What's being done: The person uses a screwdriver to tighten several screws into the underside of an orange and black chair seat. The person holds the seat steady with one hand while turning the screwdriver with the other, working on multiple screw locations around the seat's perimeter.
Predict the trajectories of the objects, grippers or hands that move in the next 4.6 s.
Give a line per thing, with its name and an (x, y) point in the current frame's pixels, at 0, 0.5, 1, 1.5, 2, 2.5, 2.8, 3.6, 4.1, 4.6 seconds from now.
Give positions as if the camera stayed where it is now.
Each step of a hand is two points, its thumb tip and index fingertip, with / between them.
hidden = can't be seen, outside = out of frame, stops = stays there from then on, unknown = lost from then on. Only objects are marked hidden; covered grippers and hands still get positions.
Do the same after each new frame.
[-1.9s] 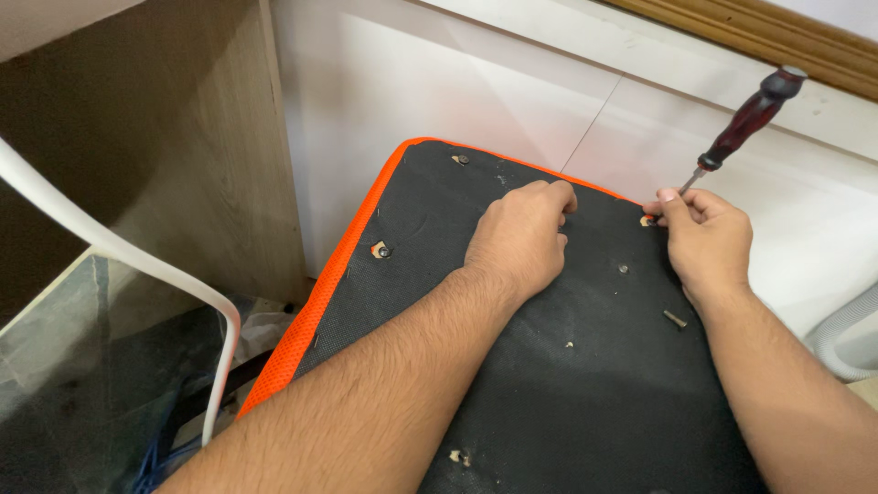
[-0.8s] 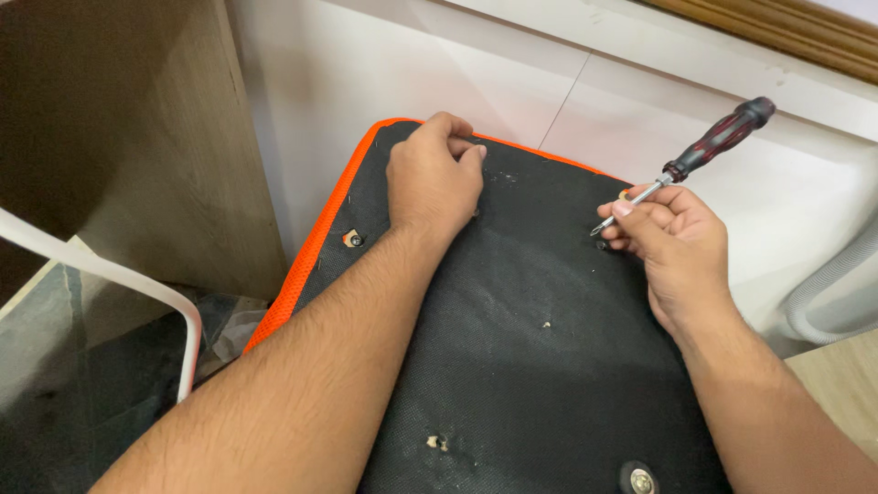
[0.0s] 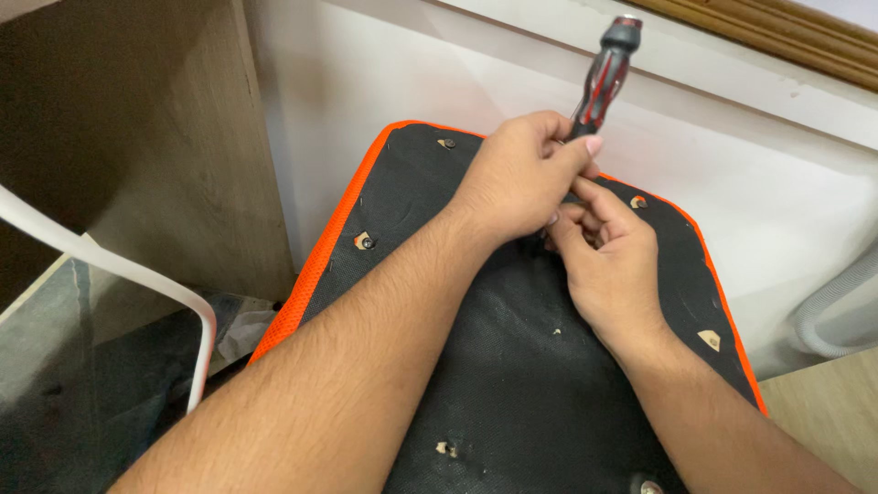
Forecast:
red and black screwdriver: (593, 110) (443, 16) (462, 25) (468, 32) (482, 43) (480, 44) (479, 46) (485, 42) (491, 40) (473, 36)
left hand: (591, 137)/(578, 154) (457, 38)/(449, 33) (470, 56)/(463, 48) (482, 60)/(464, 49) (489, 78)/(469, 67) (488, 76)/(462, 72) (485, 77)/(463, 71) (491, 76)/(473, 67) (472, 101)/(468, 93) (465, 111)/(458, 113)
right hand: (551, 215)/(553, 173) (550, 219)/(549, 197) (549, 220)/(544, 202) (545, 224)/(539, 208) (543, 225)/(536, 211) stops

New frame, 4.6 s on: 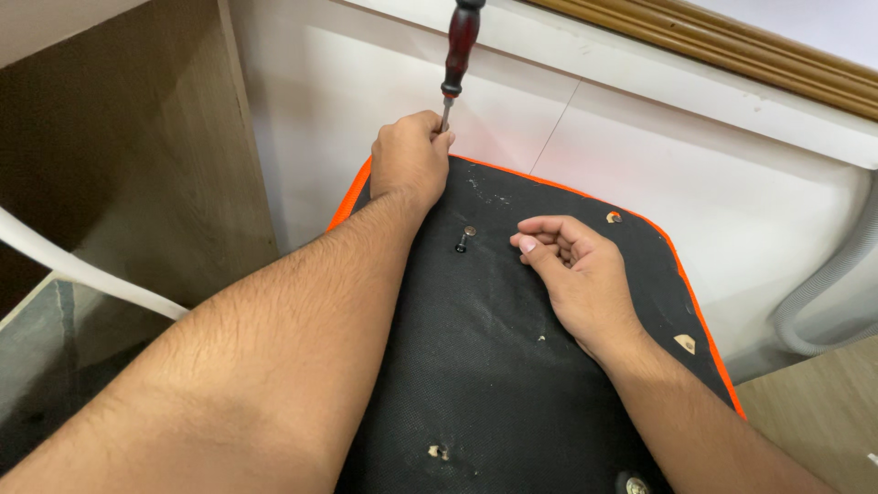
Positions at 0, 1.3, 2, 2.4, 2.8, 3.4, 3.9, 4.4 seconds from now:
red and black screwdriver: (456, 67) (471, 71) (440, 74) (419, 70) (423, 67) (456, 70) (426, 62) (579, 140)
left hand: (451, 134)/(445, 136) (455, 132)/(455, 128) (449, 125)/(446, 131) (443, 115)/(439, 134) (444, 123)/(435, 118) (450, 135)/(441, 144) (446, 116)/(439, 126) (570, 209)/(558, 211)
right hand: (525, 241)/(518, 230) (525, 242)/(517, 230) (525, 244)/(518, 233) (526, 244)/(518, 232) (525, 242)/(520, 231) (525, 243)/(518, 232) (552, 223)/(552, 207) (621, 191)/(590, 177)

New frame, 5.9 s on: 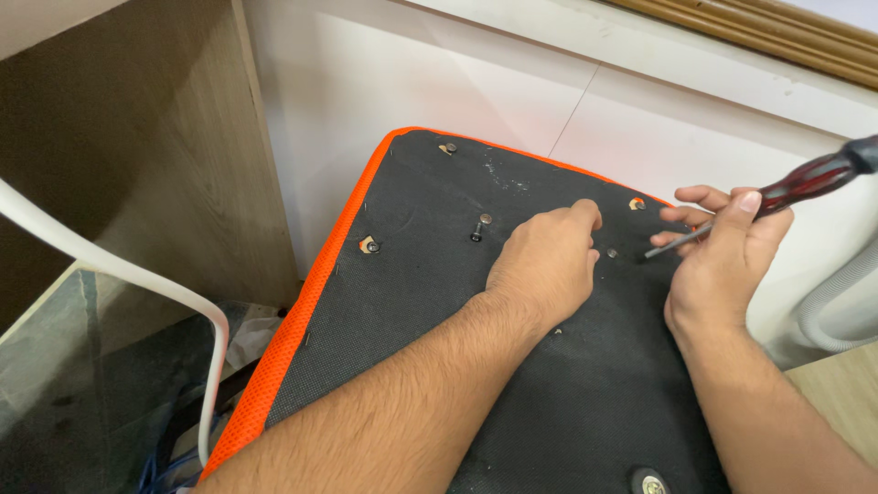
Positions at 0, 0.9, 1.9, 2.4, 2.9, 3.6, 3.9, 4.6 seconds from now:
red and black screwdriver: (775, 196) (730, 180) (718, 166) (711, 164) stops
left hand: (592, 251)/(589, 228) (604, 261)/(604, 245) (607, 255)/(605, 247) stops
right hand: (752, 195)/(737, 195) (701, 182)/(686, 180) (802, 117)/(752, 116) (833, 113)/(751, 122) (847, 113)/(744, 124) (835, 124)/(756, 123) (827, 117)/(760, 118) (819, 128)/(730, 130)

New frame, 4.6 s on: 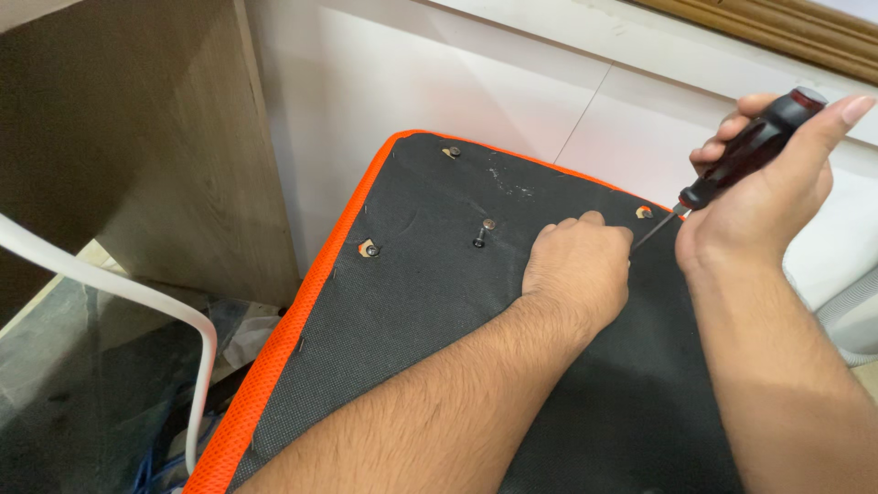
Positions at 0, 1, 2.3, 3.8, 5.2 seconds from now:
left hand: (622, 268)/(612, 256) (629, 271)/(612, 250) (647, 227)/(647, 230) (641, 230)/(638, 234) (642, 237)/(645, 231)
right hand: (846, 136)/(749, 136) (838, 136)/(760, 128) (664, 207)/(631, 207) (650, 208)/(618, 206) (653, 213)/(618, 224)

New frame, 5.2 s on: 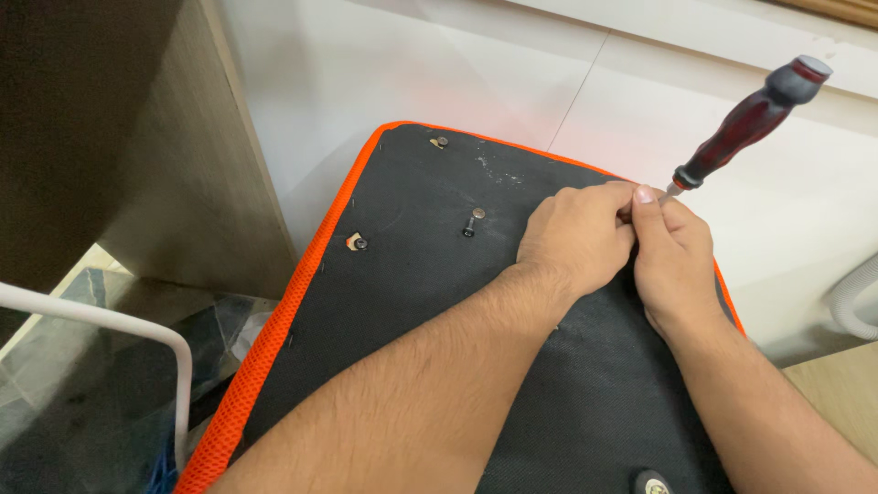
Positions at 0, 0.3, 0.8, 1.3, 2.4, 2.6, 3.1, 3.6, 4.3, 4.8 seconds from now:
red and black screwdriver: (716, 151) (716, 151) (701, 146) (708, 148) (716, 142) (707, 139) (710, 136) (716, 137) (704, 137) (676, 137)
left hand: (632, 216)/(637, 209) (631, 218)/(636, 211) (630, 217)/(633, 209) (632, 227)/(621, 223) (625, 237)/(621, 225) (627, 236)/(623, 221) (628, 238)/(623, 221) (626, 239)/(625, 221) (631, 231)/(623, 226) (632, 221)/(624, 224)
right hand: (645, 190)/(609, 203) (643, 193)/(605, 197) (641, 193)/(607, 193) (647, 189)/(609, 187) (648, 189)/(639, 203) (645, 188)/(660, 187) (646, 191)/(650, 185) (652, 189)/(649, 182) (641, 194)/(643, 190) (636, 194)/(643, 191)

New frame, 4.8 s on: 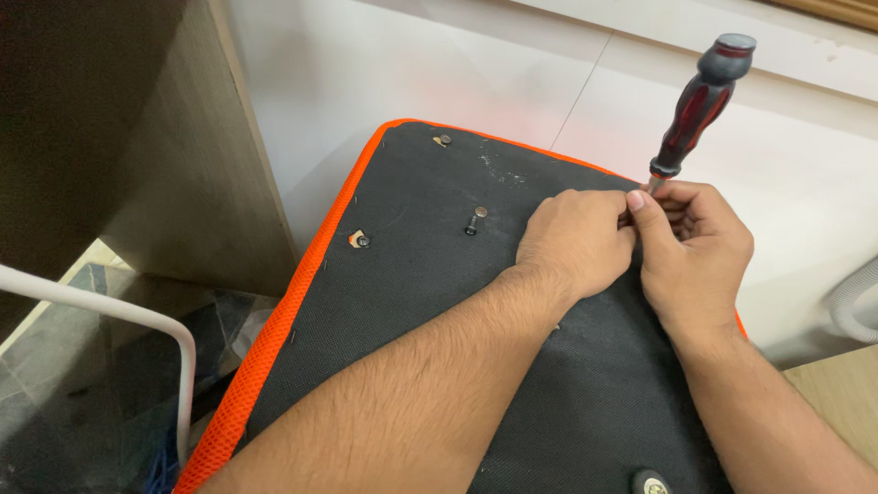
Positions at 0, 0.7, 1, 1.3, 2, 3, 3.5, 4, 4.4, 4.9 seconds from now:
red and black screwdriver: (680, 139) (721, 152) (723, 147) (725, 156) (718, 145) (701, 145) (711, 137) (705, 135) (685, 130) (663, 131)
left hand: (636, 222)/(627, 226) (639, 233)/(622, 234) (642, 228)/(628, 232) (644, 223)/(635, 226) (641, 214)/(637, 217) (636, 218)/(628, 229) (642, 217)/(633, 230) (637, 218)/(627, 232) (636, 229)/(625, 231) (634, 247)/(620, 239)
right hand: (640, 195)/(647, 193) (650, 192)/(642, 199) (651, 193)/(639, 193) (655, 192)/(634, 191) (648, 190)/(626, 194) (646, 187)/(620, 176) (652, 187)/(624, 180) (642, 190)/(621, 186) (644, 191)/(627, 198) (661, 191)/(636, 191)

